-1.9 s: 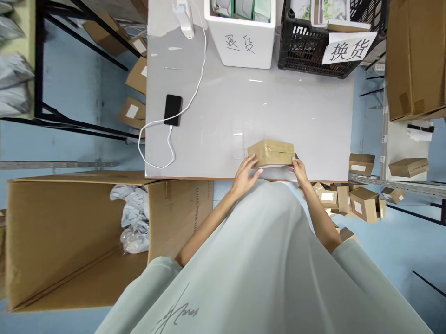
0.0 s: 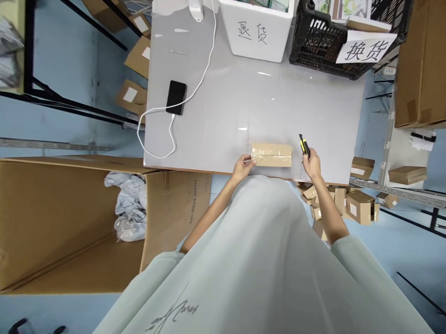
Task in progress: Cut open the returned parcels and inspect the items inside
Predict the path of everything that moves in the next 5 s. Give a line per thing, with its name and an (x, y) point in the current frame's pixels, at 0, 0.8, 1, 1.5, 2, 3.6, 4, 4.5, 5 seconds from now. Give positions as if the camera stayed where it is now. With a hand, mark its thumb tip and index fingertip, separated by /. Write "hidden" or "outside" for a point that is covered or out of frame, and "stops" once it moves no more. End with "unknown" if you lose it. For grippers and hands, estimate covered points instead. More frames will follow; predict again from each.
small brown cardboard parcel: (271, 155) (276, 153) (276, 153) (275, 154) (273, 156) (274, 154) (277, 156) (268, 154) (243, 151)
black and yellow utility knife: (305, 148) (267, 156) (267, 155) (266, 154) (275, 154) (292, 156) (314, 162) (300, 161) (285, 159)
left hand: (257, 160)/(251, 157) (260, 158)/(256, 157) (260, 158)/(256, 157) (261, 158)/(261, 149) (257, 159)/(260, 149) (258, 159)/(259, 150) (261, 160)/(263, 150) (252, 158)/(254, 147) (250, 157)/(251, 145)
right hand: (305, 154)/(302, 150) (272, 160)/(269, 157) (272, 160)/(270, 156) (271, 157)/(269, 156) (283, 158)/(277, 155) (296, 158)/(292, 158) (314, 165)/(308, 161) (290, 163)/(287, 162) (271, 164)/(269, 163)

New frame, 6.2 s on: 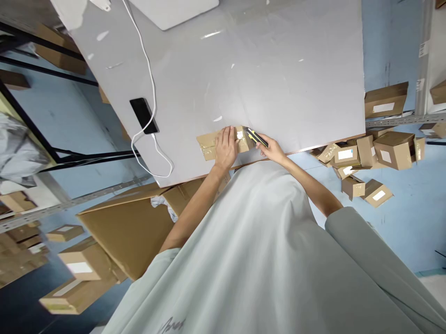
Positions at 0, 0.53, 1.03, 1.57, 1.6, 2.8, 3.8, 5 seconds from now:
black and yellow utility knife: (258, 138) (258, 140) (260, 148) (261, 149) (261, 150) (259, 132) (266, 145) (263, 142)
left hand: (238, 138)/(233, 127) (239, 137)/(234, 127) (239, 136)/(235, 128) (237, 135)/(235, 127) (238, 136)/(235, 127) (220, 142)/(208, 137) (239, 139)/(239, 125) (239, 138)/(238, 126)
right hand: (254, 143)/(253, 135) (254, 142)/(252, 134) (260, 152)/(255, 144) (261, 154)/(255, 146) (261, 155)/(255, 148) (255, 135)/(257, 133) (259, 146)/(261, 144) (257, 144)/(255, 138)

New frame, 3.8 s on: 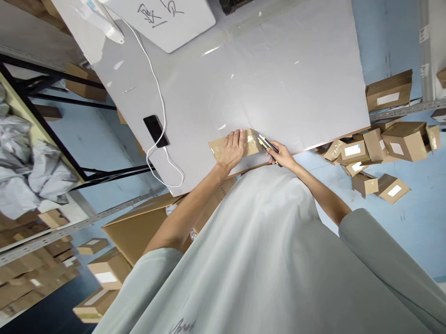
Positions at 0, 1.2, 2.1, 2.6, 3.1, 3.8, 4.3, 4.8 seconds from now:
small brown cardboard parcel: (234, 146) (233, 146) (245, 145) (253, 145) (252, 136) (261, 134) (253, 135) (243, 132)
black and yellow utility knife: (269, 146) (266, 143) (289, 125) stops
green and pink product box: hidden hidden hidden hidden (253, 135) (256, 136) (250, 131) (243, 132)
translucent white foam wrap: hidden hidden hidden hidden (253, 135) (256, 136) (250, 131) (243, 132)
left hand: (243, 143)/(242, 130) (243, 142)/(241, 131) (228, 127)/(232, 126) (234, 133)/(234, 132) (231, 125)/(237, 124) (247, 144)/(243, 134) (236, 129)/(244, 120) (236, 145)/(222, 127)
right hand: (262, 148)/(264, 146) (261, 146)/(258, 141) (293, 134)/(291, 123) (276, 134)/(278, 123) (258, 131)/(263, 115) (269, 132)/(270, 124) (266, 135)/(267, 126) (261, 127)/(265, 119)

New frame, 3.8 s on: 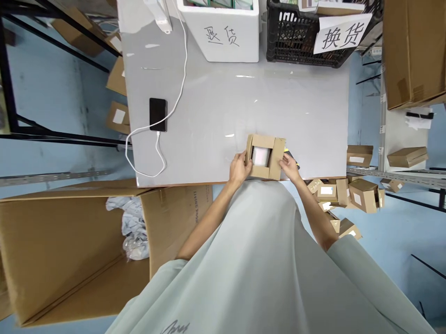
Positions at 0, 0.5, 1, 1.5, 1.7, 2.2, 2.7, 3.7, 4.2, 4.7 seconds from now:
small brown cardboard parcel: (265, 157) (258, 155) (251, 150) (254, 150) (254, 151) (257, 151) (257, 151) (270, 152) (298, 144) (322, 137)
green and pink product box: (261, 157) (257, 151) (251, 150) (255, 149) (256, 151) (253, 151) (252, 152) (242, 159) (220, 152) (242, 149)
translucent white foam wrap: (261, 157) (257, 151) (251, 150) (255, 149) (256, 151) (252, 151) (251, 152) (242, 157) (220, 150) (242, 147)
left hand: (250, 161)/(248, 151) (245, 146)/(254, 140) (241, 159)/(235, 140) (249, 164)/(237, 149) (254, 168)/(236, 144) (249, 166)/(242, 141) (250, 167)/(242, 141) (245, 166)/(239, 158) (217, 154)/(221, 155) (241, 152)/(241, 149)
right hand: (274, 158)/(275, 152) (269, 159)/(272, 152) (268, 152)/(273, 146) (277, 151)/(276, 145) (269, 159)/(274, 153) (262, 156)/(256, 146) (262, 155)/(255, 147) (277, 151)/(284, 142) unknown

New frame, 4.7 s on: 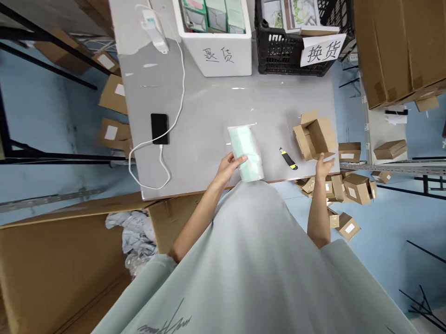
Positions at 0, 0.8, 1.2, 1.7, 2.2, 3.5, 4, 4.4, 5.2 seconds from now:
green and pink product box: (246, 154) (243, 155) (245, 159) (261, 157) (254, 160) (237, 161) (230, 159) (238, 158) (226, 163)
translucent white foam wrap: (246, 152) (243, 154) (243, 158) (250, 158) (225, 157) (236, 155) (237, 157) (242, 161) (296, 153)
left hand: (247, 157)/(244, 154) (231, 156)/(234, 156) (234, 158)/(238, 156) (237, 158)/(233, 156) (244, 163)/(240, 154) (235, 164)/(227, 159) (225, 159)/(224, 153) (226, 160)/(224, 162) (229, 160)/(231, 160)
right hand: (323, 153)/(324, 150) (247, 163)/(246, 160) (245, 168)/(246, 161) (264, 157)/(255, 159) (255, 161)/(248, 161) (246, 154)/(250, 162) (239, 158)/(239, 155) (246, 156)/(244, 159) (321, 146)/(313, 145)

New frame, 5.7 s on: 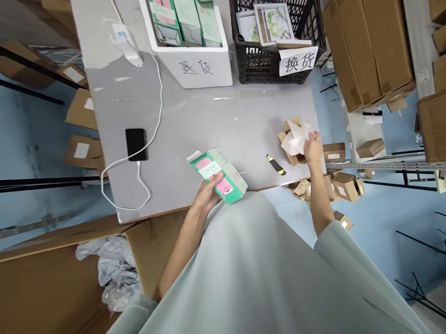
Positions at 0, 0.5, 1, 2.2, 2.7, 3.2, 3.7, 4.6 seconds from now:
green and pink product box: (219, 176) (221, 176) (213, 178) (207, 186) (216, 181) (219, 174) (224, 172) (225, 175)
left hand: (224, 172)/(224, 171) (224, 174)/(225, 171) (220, 181)/(218, 174) (189, 167)/(194, 169) (199, 180)/(209, 177) (199, 175)/(210, 176) (209, 181)/(210, 172) (209, 182)/(219, 182)
right hand: (306, 142)/(306, 139) (302, 138)/(303, 137) (225, 192)/(226, 163) (218, 182)/(217, 176) (211, 189)/(222, 161) (220, 183)/(226, 157) (234, 164)/(241, 155) (236, 161)/(239, 158)

